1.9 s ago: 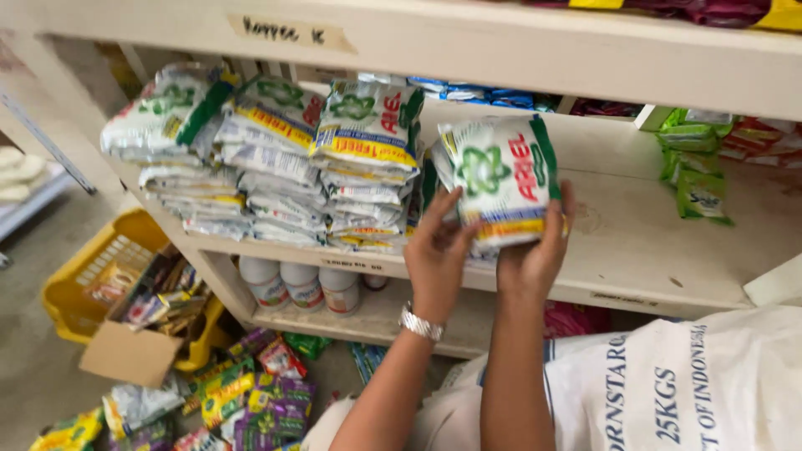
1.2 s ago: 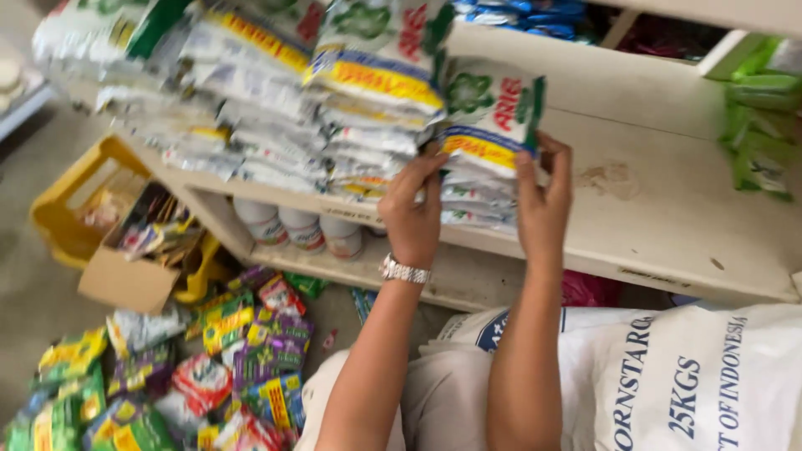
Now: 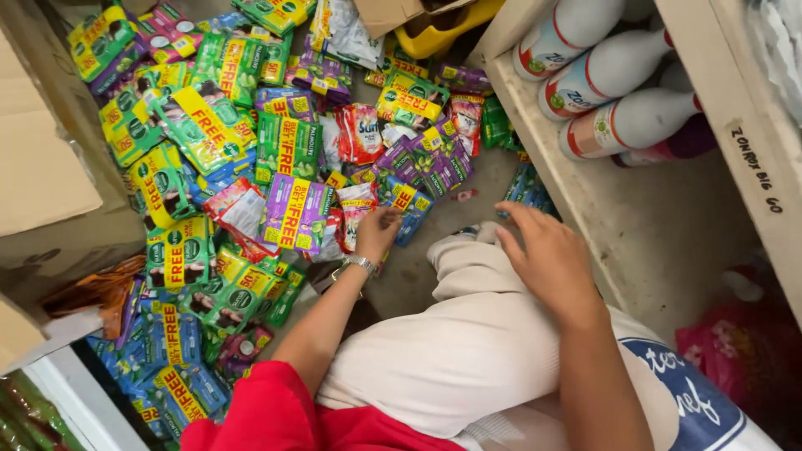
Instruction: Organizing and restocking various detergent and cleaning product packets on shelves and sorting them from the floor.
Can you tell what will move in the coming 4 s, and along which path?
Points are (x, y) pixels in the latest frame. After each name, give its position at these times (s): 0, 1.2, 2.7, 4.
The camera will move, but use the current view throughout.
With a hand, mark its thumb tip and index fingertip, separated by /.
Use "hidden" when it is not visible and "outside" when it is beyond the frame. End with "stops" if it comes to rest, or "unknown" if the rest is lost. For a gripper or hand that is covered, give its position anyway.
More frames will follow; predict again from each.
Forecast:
white and green Ariel sachet bundle: (345, 34) (361, 51) outside outside
left hand: (401, 222)/(401, 214) (361, 71)/(366, 79) outside outside/(775, 231)
right hand: (498, 232)/(499, 208) (642, 242)/(635, 231) outside outside

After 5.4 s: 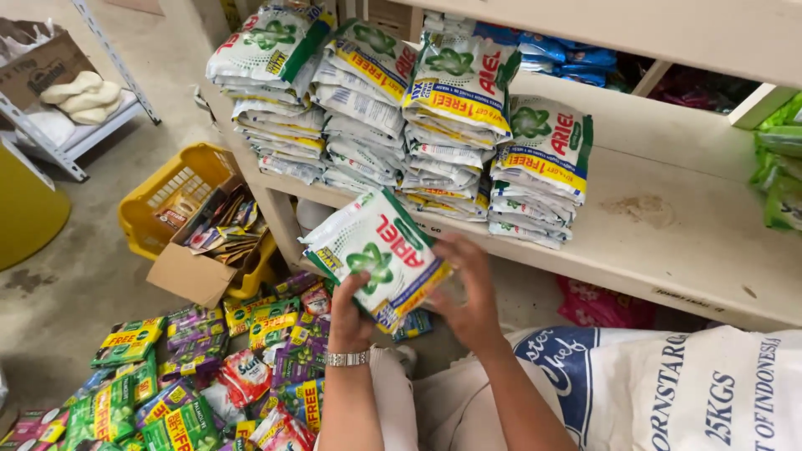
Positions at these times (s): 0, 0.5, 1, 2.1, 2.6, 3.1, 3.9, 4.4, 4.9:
white and green Ariel sachet bundle: (375, 258) (410, 286) (411, 288) (561, 99) (559, 97) (562, 97) (561, 105) (560, 106) (561, 120)
left hand: (365, 276)/(372, 256) (400, 264)/(392, 253) (384, 269)/(385, 261) (532, 143)/(518, 102) (516, 132)/(519, 101) (510, 139)/(512, 109) (491, 179)/(491, 147) (503, 189)/(502, 160) (353, 278)/(346, 256)
right hand: (418, 300)/(428, 258) (425, 284)/(434, 257) (432, 299)/(453, 243) (590, 118)/(592, 92) (585, 119)/(602, 93) (583, 119)/(608, 90) (543, 160)/(604, 106) (545, 165)/(610, 105) (458, 220)/(476, 209)

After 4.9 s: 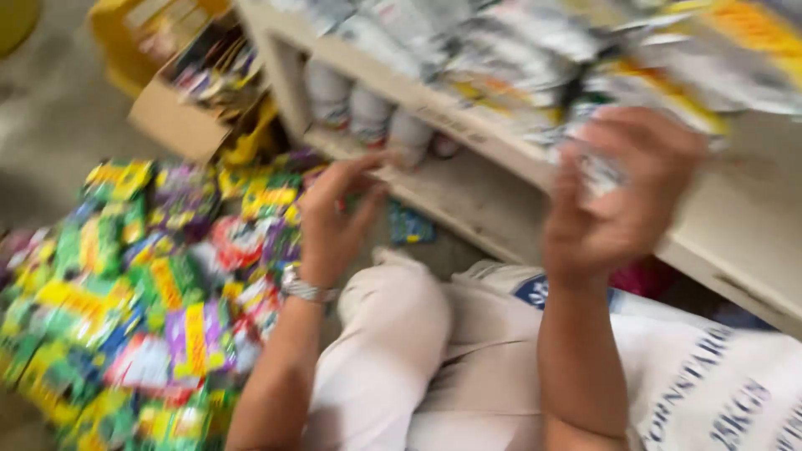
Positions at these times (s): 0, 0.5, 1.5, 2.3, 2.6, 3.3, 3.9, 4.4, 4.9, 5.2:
red and white Surf sachet bundle: (259, 304) (259, 304) (289, 325) (454, 205) (498, 206) (496, 226) (510, 253) (480, 216) (499, 236) (528, 242)
left hand: (380, 189)/(377, 160) (236, 316)/(230, 309) (301, 330)/(291, 320) (433, 226)/(408, 169) (461, 187)/(470, 128) (502, 212)/(467, 149) (501, 270)/(510, 183) (486, 217)/(461, 162) (495, 219)/(497, 179) (531, 256)/(501, 175)
right hand: (559, 147)/(591, 137) (334, 268)/(330, 261) (330, 273)/(328, 266) (489, 235)/(476, 151) (488, 220)/(535, 141) (505, 208)/(512, 192) (536, 218)/(532, 200) (499, 206)/(492, 181) (521, 223)/(505, 208) (541, 218)/(546, 199)

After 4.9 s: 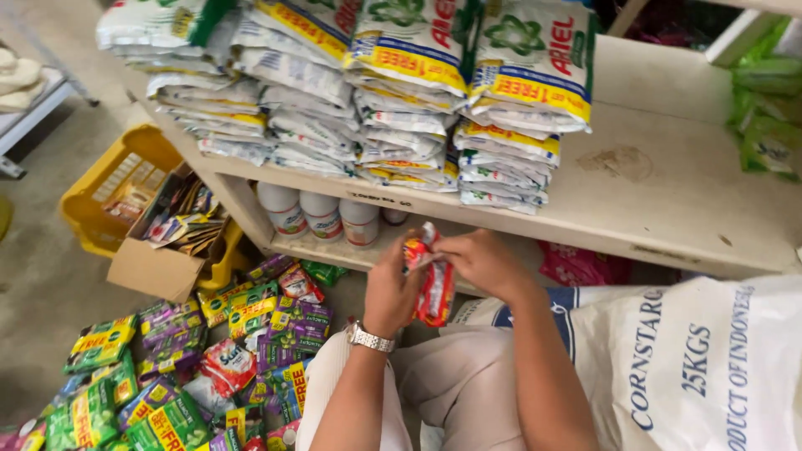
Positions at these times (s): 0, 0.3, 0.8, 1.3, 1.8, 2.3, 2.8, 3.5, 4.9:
red and white Surf sachet bundle: (429, 273) (451, 271) (527, 277) (576, 294) (599, 324) (588, 325) (599, 364) (557, 321) (449, 285)
left hand: (422, 260)/(413, 228) (462, 281)/(415, 224) (545, 316)/(497, 236) (587, 329)/(546, 248) (578, 309)/(573, 266) (573, 297)/(558, 266) (580, 309)/(625, 319) (535, 283)/(568, 270) (414, 254)/(455, 250)
right hand: (447, 257)/(431, 248) (456, 248)/(454, 232) (546, 298)/(541, 248) (607, 321)/(615, 296) (667, 362)/(655, 309) (581, 366)/(640, 328) (634, 384)/(636, 346) (589, 344)/(600, 312) (466, 285)/(468, 269)

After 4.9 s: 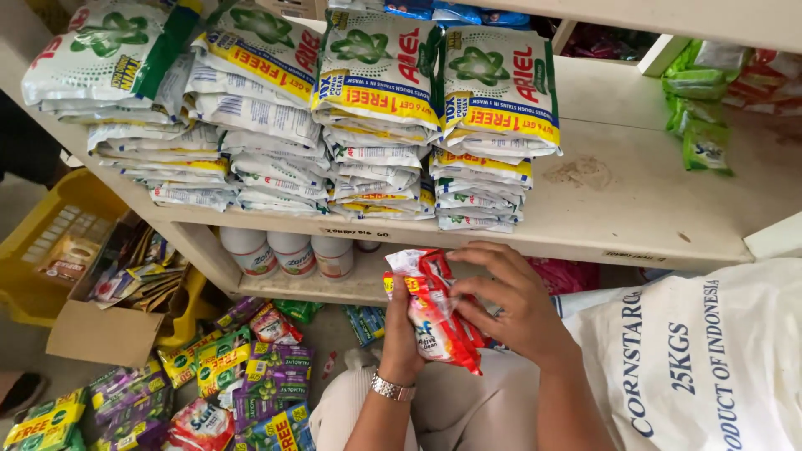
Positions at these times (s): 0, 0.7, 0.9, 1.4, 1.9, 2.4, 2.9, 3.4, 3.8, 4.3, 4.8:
red and white Surf sachet bundle: (434, 308) (413, 302) (402, 300) (406, 297) (418, 306) (407, 313) (409, 306) (416, 338) (414, 328) (389, 342) (370, 332)
left hand: (392, 279)/(433, 269) (428, 281)/(410, 267) (418, 278)/(395, 266) (419, 275)/(394, 266) (430, 295)/(393, 273) (422, 292)/(378, 281) (415, 283)/(374, 277) (398, 306)/(396, 272) (432, 307)/(409, 276) (376, 312)/(361, 264) (321, 313)/(323, 270)
right hand: (454, 308)/(456, 292) (448, 321)/(452, 309) (431, 326)/(435, 315) (432, 320)/(436, 312) (453, 314)/(448, 308) (421, 354)/(438, 350) (428, 343)/(439, 337) (454, 318)/(451, 327) (441, 341)/(453, 329) (500, 383)/(498, 362) (463, 268)/(466, 277)

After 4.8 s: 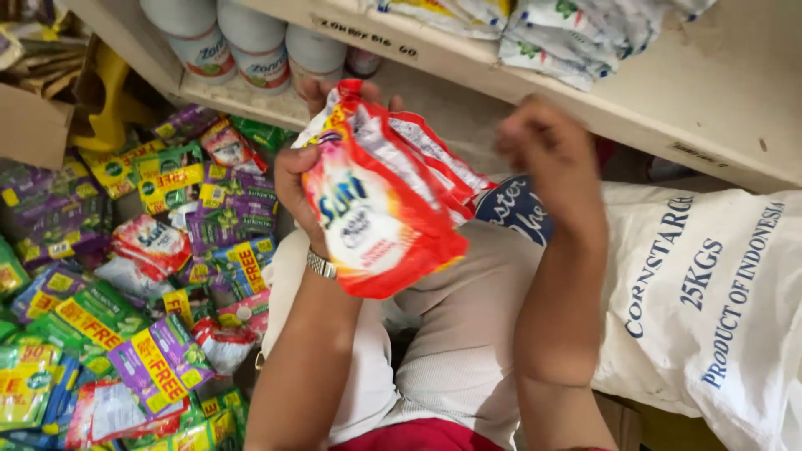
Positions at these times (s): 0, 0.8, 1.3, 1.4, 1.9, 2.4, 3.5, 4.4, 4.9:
red and white Surf sachet bundle: (380, 194) (477, 156) (421, 165) (397, 140) (378, 137) (442, 170) (616, 207) (545, 169) (533, 145)
left hand: (314, 157)/(322, 92) (404, 136)/(388, 95) (371, 133)/(399, 124) (348, 122)/(368, 109) (384, 134)/(379, 118) (454, 178)/(438, 112) (506, 238)/(511, 148) (518, 188)/(498, 177) (489, 174)/(480, 149)
right hand: (507, 133)/(507, 146) (492, 197)/(508, 134) (703, 149)/(657, 177) (755, 175)/(675, 187) (427, 206)/(429, 140) (442, 182)/(440, 151) (734, 141)/(706, 178) (539, 124)/(508, 105) (607, 138)/(584, 93)

